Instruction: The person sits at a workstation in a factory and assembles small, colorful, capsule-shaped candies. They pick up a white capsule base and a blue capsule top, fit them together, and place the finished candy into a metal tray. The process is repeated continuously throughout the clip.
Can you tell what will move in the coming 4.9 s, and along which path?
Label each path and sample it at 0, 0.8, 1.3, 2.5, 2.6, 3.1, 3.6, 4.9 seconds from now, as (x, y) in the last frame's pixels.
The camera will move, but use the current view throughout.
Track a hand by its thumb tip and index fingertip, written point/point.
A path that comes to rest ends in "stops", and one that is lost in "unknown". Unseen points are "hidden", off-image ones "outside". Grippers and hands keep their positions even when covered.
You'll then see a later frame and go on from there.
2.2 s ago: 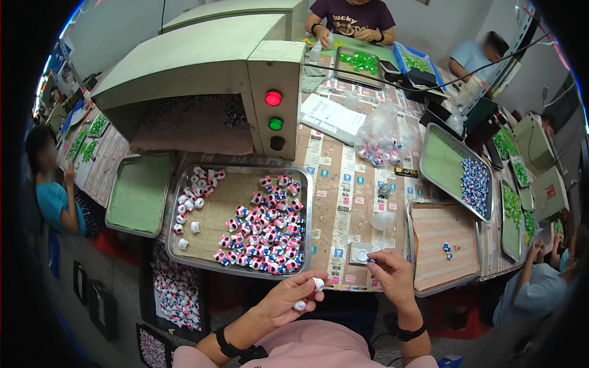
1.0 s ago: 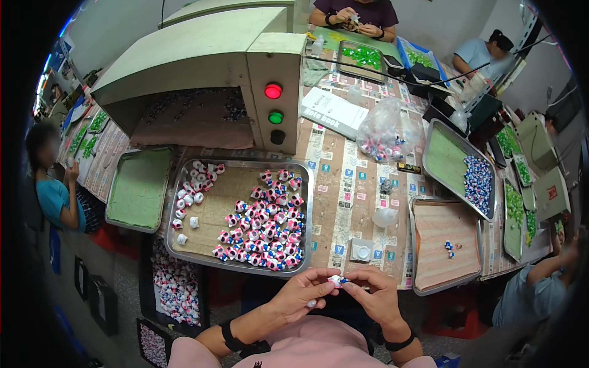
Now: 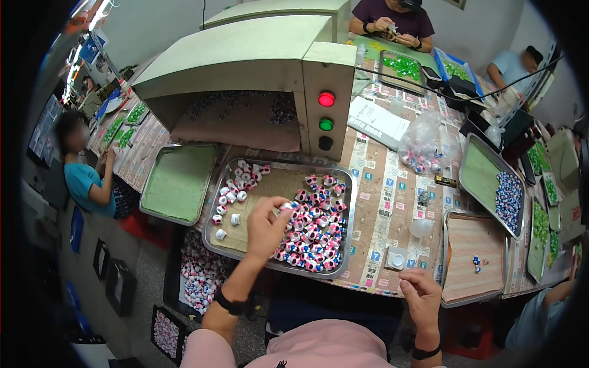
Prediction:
white and pink capsule base: hidden hidden (329, 273) (352, 284) (354, 284) (364, 285) (359, 289) (258, 249)
blue capsule top: hidden (480, 270) (464, 273) (400, 260) (399, 260) (375, 286) (367, 290) (264, 254)
left hand: (291, 214)/(288, 206) (266, 203)/(268, 194) (332, 276)/(335, 261) (347, 285)/(357, 274) (350, 286)/(358, 275) (359, 292)/(365, 280) (356, 297)/(361, 283) (241, 222)/(224, 201)
right hand: (402, 284)/(403, 276) (478, 279)/(482, 272) (466, 272)/(466, 266) (402, 264)/(403, 258) (402, 265)/(403, 259) (377, 291)/(378, 281) (368, 296)/(370, 287) (385, 292)/(385, 284)

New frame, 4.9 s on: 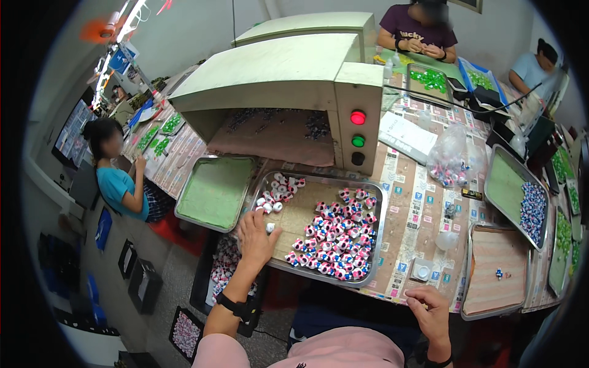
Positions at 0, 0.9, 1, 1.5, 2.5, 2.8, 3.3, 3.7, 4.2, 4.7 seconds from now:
white and pink capsule base: (271, 227) (253, 208) (252, 215) (272, 222) (305, 250) (350, 285) (367, 293) (377, 293) (379, 297) (374, 302)
white and pink capsule base: hidden hidden hidden (277, 235) (298, 260) hidden hidden hidden (362, 298) (357, 299)
white and pink capsule base: hidden hidden (244, 238) (271, 251) (288, 277) (322, 307) (345, 309) (349, 309) hidden hidden
blue capsule top: hidden (505, 274) (505, 276) (472, 286) (428, 270) (423, 270) (423, 271) (404, 288) (388, 297) (384, 304)
left hand: (277, 230)/(262, 210) (251, 211)/(250, 209) (242, 206)/(251, 211) (268, 224)/(281, 219) (294, 243)/(308, 234) (343, 285)/(358, 274) (362, 294)/(372, 285) (367, 294)/(378, 284) (374, 302)/(381, 292) (371, 306)/(376, 298)
right hand: (410, 301)/(410, 293) (495, 280)/(499, 272) (494, 281)/(498, 274) (465, 290)/(469, 279) (430, 277)/(431, 270) (428, 276)/(430, 271) (426, 277)/(428, 270) (405, 295)/(407, 285) (388, 304)/(391, 294) (383, 312)/(385, 299)

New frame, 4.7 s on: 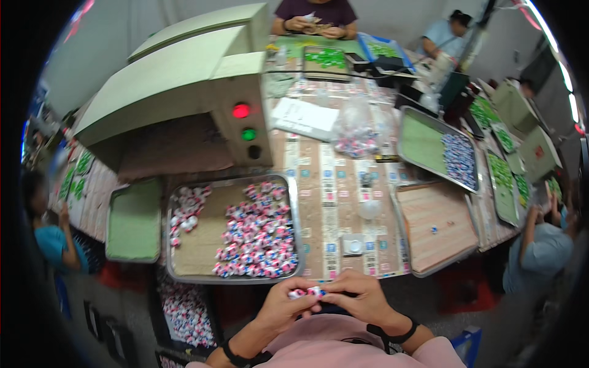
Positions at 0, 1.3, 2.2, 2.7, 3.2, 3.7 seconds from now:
white and pink capsule base: (314, 292) (208, 268) stops
white and pink capsule base: (296, 293) (188, 279) (308, 290) (320, 291) (321, 296) (243, 260)
white and pink capsule base: hidden hidden hidden (301, 294) (300, 296) (227, 270)
blue capsule top: (323, 293) (212, 270) (212, 270) (212, 270) (212, 270) hidden
blue capsule top: (434, 229) (381, 247) (358, 245) (330, 287) (327, 295) (249, 260)
left hand: (314, 297)/(316, 286) (199, 270)/(202, 267) (301, 292)/(313, 279) (311, 293)/(322, 284) (314, 294)/(322, 291) (240, 262)/(244, 256)
right hand: (327, 299)/(323, 286) (385, 251)/(383, 244) (361, 248)/(360, 243) (337, 290)/(335, 280) (332, 297)/(329, 289) (326, 296)/(324, 283)

